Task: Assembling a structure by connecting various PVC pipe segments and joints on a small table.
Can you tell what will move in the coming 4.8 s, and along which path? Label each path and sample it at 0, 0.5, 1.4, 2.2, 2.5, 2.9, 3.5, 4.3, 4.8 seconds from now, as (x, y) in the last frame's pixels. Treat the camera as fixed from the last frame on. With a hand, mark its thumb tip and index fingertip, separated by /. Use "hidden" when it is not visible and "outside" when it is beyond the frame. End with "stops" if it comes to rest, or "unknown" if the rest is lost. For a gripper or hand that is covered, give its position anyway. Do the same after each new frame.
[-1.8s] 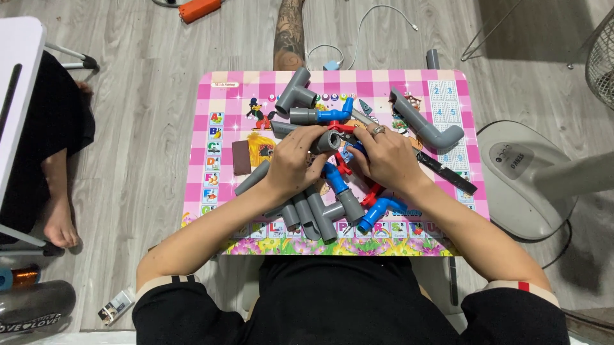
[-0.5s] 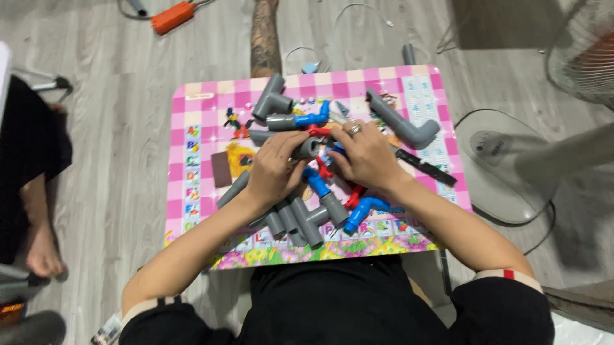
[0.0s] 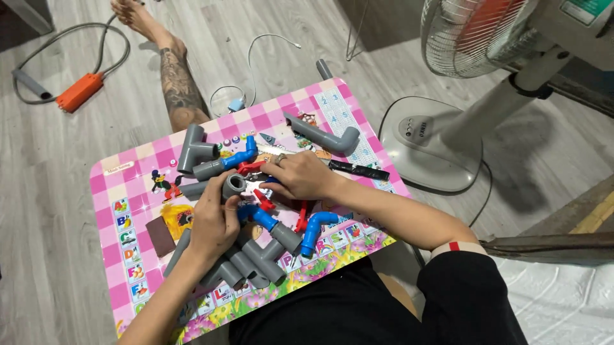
short gray PVC pipe piece: (232, 187) (237, 194) (235, 195) (231, 193) (231, 193) (236, 194) (234, 193) (237, 196) (239, 197)
left hand: (237, 194)/(236, 174) (242, 200)/(233, 182) (238, 199)/(234, 180) (237, 197)/(228, 178) (235, 197)/(228, 177) (240, 197)/(230, 179) (239, 199)/(233, 177) (240, 200)/(233, 180) (246, 203)/(238, 181)
right hand: (263, 187)/(264, 168) (256, 193)/(248, 167) (253, 191)/(246, 166) (263, 185)/(265, 170) (256, 189)/(257, 169) (253, 191)/(251, 169) (266, 187)/(268, 173) (256, 190)/(249, 168) (257, 191)/(252, 170)

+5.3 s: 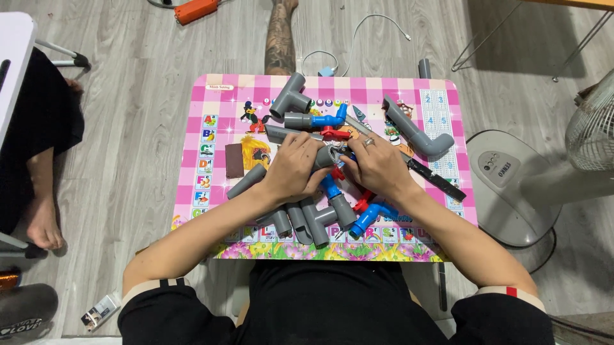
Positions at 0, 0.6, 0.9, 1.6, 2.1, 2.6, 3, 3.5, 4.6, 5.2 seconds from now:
short gray PVC pipe piece: (323, 158) (320, 162) (322, 161) (328, 159) (323, 165) (325, 158) (318, 171) (317, 178) (316, 157) (324, 156)
small blue utility knife: (348, 153) (348, 156) (352, 156) (353, 156) (351, 160) (352, 156) (344, 168) (343, 171) (352, 163) (348, 156)
left hand: (336, 168)/(327, 147) (329, 169)/(327, 159) (335, 173)/(330, 151) (337, 169)/(334, 145) (333, 174)/(332, 159) (332, 166)/(332, 143) (330, 174)/(316, 166) (327, 182)/(316, 181) (329, 163)/(316, 144) (330, 162)/(329, 143)
right hand: (341, 156)/(350, 143) (343, 161)/(355, 150) (344, 160)/(355, 147) (342, 157)/(348, 136) (342, 165)/(350, 149) (342, 158)/(350, 141) (333, 171)/(342, 150) (335, 179)/(345, 159) (340, 169)/(345, 147) (340, 158)/(343, 136)

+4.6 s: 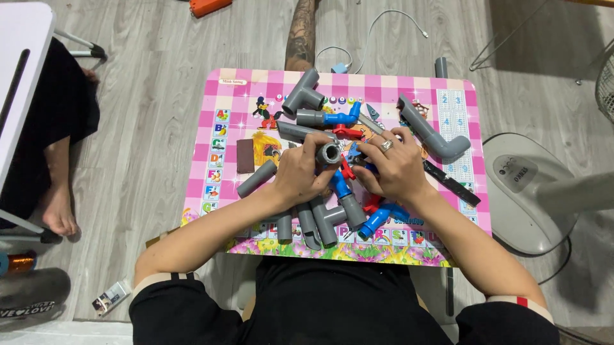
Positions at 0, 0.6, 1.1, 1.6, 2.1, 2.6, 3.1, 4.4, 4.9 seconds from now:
short gray PVC pipe piece: (327, 155) (335, 155) (335, 157) (332, 167) (330, 154) (331, 156) (329, 159) (325, 163) (334, 153)
left hand: (340, 162)/(328, 143) (341, 161)/(341, 142) (345, 168)/(336, 144) (343, 176)/(332, 163) (343, 166)/(333, 145) (343, 168)/(336, 144) (340, 170)/(337, 147) (336, 174)/(338, 147) (337, 162)/(341, 130)
right hand: (352, 169)/(357, 146) (352, 157)/(355, 135) (355, 161)/(363, 149) (354, 168)/(361, 157) (354, 163)/(360, 144) (359, 161)/(351, 131) (356, 168)/(354, 139) (354, 164)/(355, 136) (357, 164)/(352, 142)

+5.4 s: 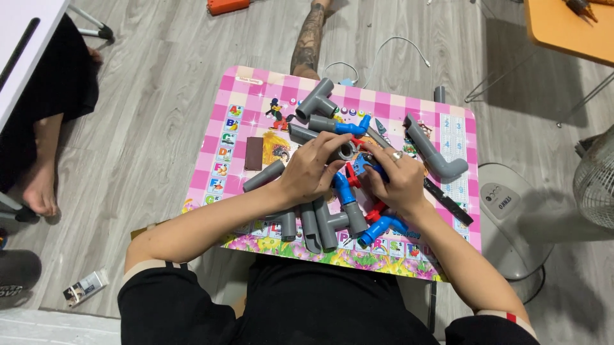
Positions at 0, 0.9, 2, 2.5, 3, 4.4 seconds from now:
small blue utility knife: (374, 165) (376, 165) (377, 167) (374, 166) (373, 164) (388, 167)
left hand: (345, 163)/(352, 135) (351, 165)/(358, 142) (349, 169)/(365, 143) (348, 170)/(362, 142) (349, 167)/(364, 140) (352, 170)/(347, 144)
right hand: (363, 166)/(363, 143) (365, 165)/(370, 137) (368, 169)/(373, 140) (368, 169)/(372, 139) (368, 166)/(371, 138) (377, 158)/(370, 167)

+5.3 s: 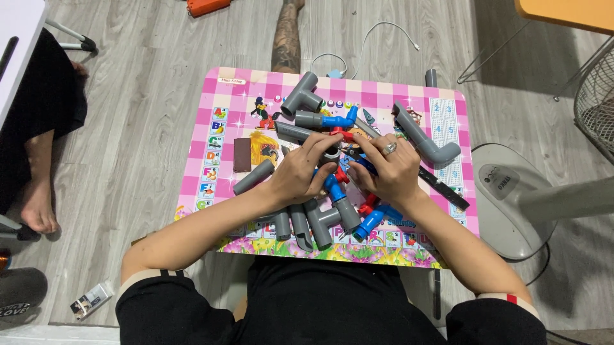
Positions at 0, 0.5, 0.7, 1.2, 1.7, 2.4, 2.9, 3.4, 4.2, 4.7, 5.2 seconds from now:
short gray PVC pipe piece: (329, 154) (331, 160) (331, 161) (334, 158) (333, 162) (326, 173) (323, 165) (329, 163) stops
left hand: (335, 163)/(341, 133) (330, 164)/(345, 141) (330, 165)/(345, 142) (336, 165)/(347, 141) (338, 170)/(348, 144) (344, 182)/(342, 145) (340, 168)/(333, 147) (343, 172)/(340, 141) (343, 172)/(343, 141) (343, 170)/(343, 141) (339, 167)/(344, 139)
right hand: (352, 161)/(354, 133) (353, 162)/(354, 135) (354, 163)/(355, 140) (354, 165)/(345, 153) (356, 165)/(349, 179) (350, 171)/(351, 155) (358, 155)/(355, 150) (352, 159)/(355, 149) (349, 164)/(352, 154) stops

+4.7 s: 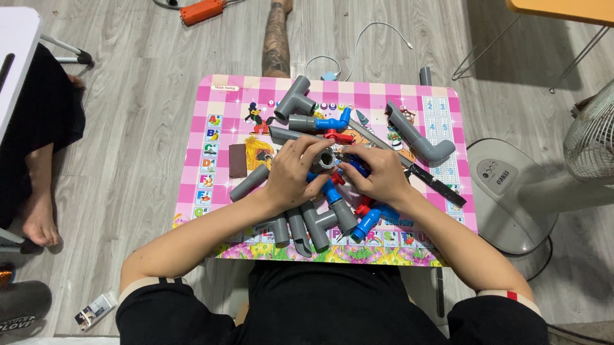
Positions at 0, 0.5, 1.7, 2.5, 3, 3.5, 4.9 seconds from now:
short gray PVC pipe piece: (324, 160) (322, 159) (322, 155) (322, 152) (325, 152) (323, 150) (328, 148)
small blue utility knife: (355, 163) (353, 163) (365, 150) (365, 150) (364, 151) (362, 152) (356, 157)
left hand: (336, 169)/(334, 140) (332, 166)/(335, 138) (331, 161)/(335, 140) (330, 161)/(337, 149) (333, 164)/(339, 150) (330, 160)/(338, 145) (331, 155)/(339, 134)
right hand: (341, 164)/(344, 153) (340, 164)/(343, 153) (352, 148)/(351, 129) (354, 149)/(351, 127) (354, 150)/(348, 125) (353, 149)/(346, 126) (350, 158)/(346, 144)

